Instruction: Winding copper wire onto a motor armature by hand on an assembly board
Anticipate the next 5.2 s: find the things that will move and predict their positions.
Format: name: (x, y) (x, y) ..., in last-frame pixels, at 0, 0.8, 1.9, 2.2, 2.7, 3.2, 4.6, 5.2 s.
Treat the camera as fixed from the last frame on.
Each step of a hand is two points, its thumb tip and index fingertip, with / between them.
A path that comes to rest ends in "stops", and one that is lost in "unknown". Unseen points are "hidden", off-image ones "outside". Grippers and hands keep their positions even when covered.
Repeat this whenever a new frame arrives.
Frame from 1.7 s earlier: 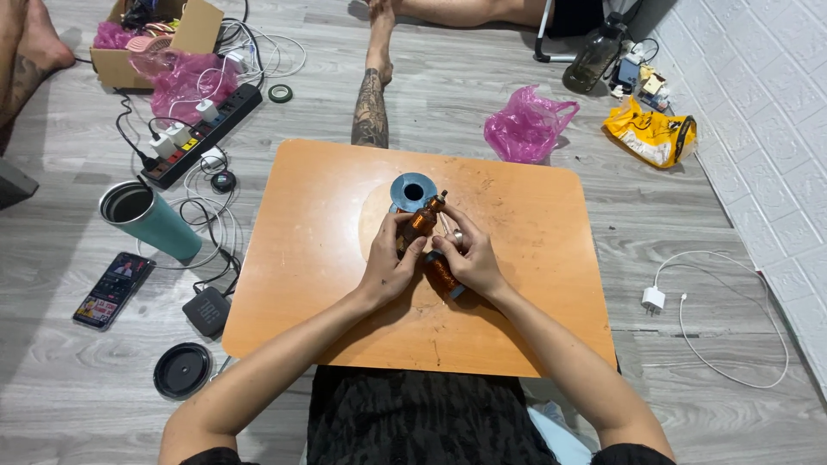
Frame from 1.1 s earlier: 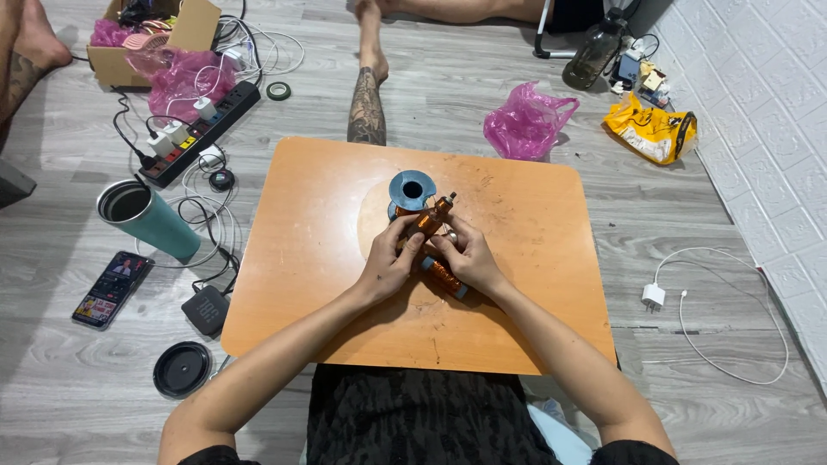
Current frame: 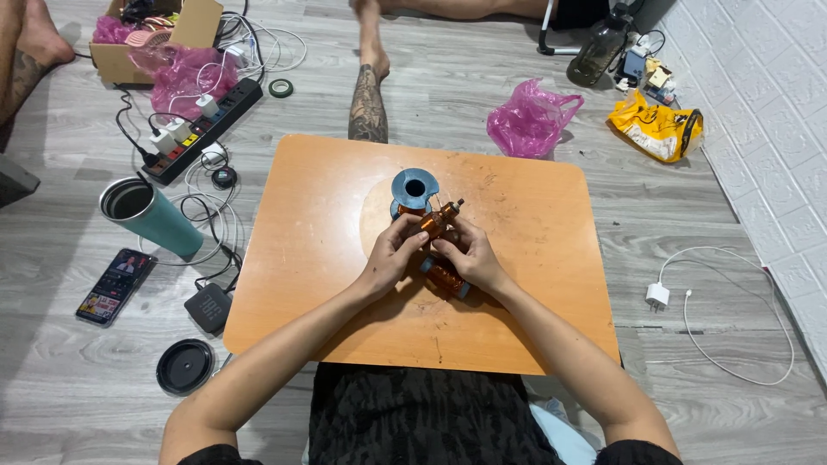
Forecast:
left hand: (426, 235)/(430, 227) (426, 238)/(433, 239) (426, 240)/(428, 233) (424, 241)/(427, 237) (429, 239)/(434, 236) stops
right hand: (430, 240)/(427, 215) (429, 247)/(429, 230) (426, 242)/(432, 240) (427, 245)/(432, 244) (432, 241)/(434, 240) (432, 243)/(429, 232) (432, 246)/(432, 246) (433, 247)/(437, 231)

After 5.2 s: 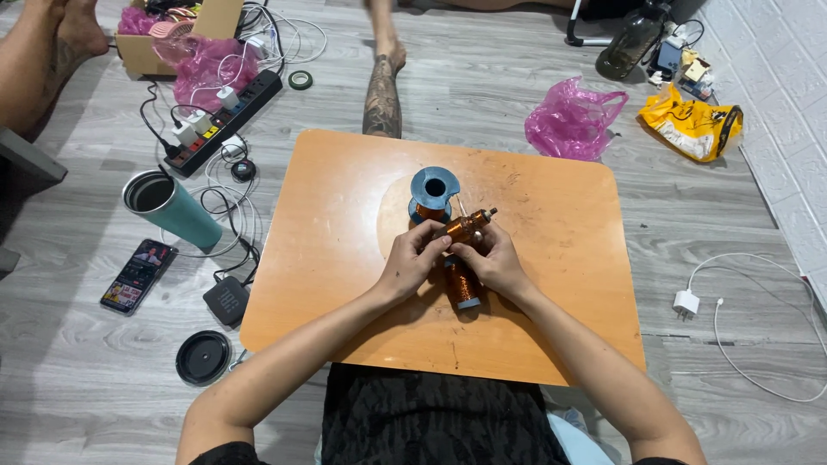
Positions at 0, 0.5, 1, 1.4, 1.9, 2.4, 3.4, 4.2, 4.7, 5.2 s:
slim copper wire spool: (461, 283) (448, 283) (440, 285) stops
right hand: (451, 247)/(456, 230) (448, 252)/(450, 239) (444, 243)/(441, 236) (449, 242)/(446, 240) (451, 240)/(449, 218) (451, 242)/(444, 215) (447, 240)/(445, 203) (451, 240)/(449, 214) stops

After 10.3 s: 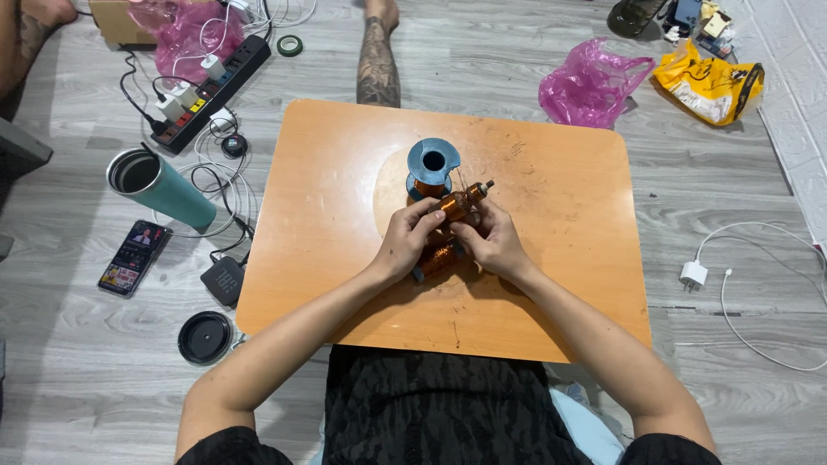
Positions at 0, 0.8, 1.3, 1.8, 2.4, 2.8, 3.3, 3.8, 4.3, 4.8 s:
right hand: (453, 225)/(455, 212) (452, 221)/(454, 202) (449, 222)/(450, 210) (447, 220)/(451, 209) (449, 219)/(446, 191) (450, 221)/(445, 187) (449, 226)/(445, 195) (449, 224)/(446, 197) (450, 218)/(448, 198) (451, 222)/(449, 209)

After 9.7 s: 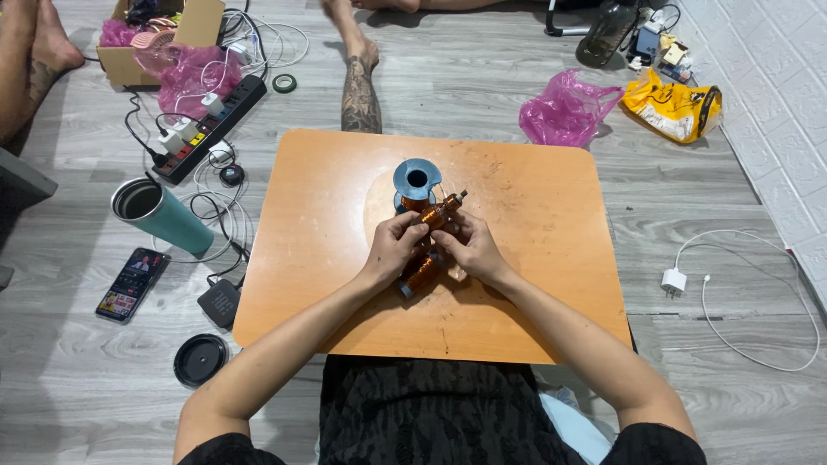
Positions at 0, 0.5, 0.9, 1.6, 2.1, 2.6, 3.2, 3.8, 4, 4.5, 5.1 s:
left hand: (425, 223)/(433, 227) (425, 222)/(436, 226) (430, 226)/(434, 230) (426, 223)/(430, 234) (429, 224)/(436, 231) (430, 224)/(436, 237) (429, 227)/(434, 236) (429, 229)/(439, 231) (431, 228)/(438, 234) (432, 222)/(441, 228) (434, 229)/(434, 201)

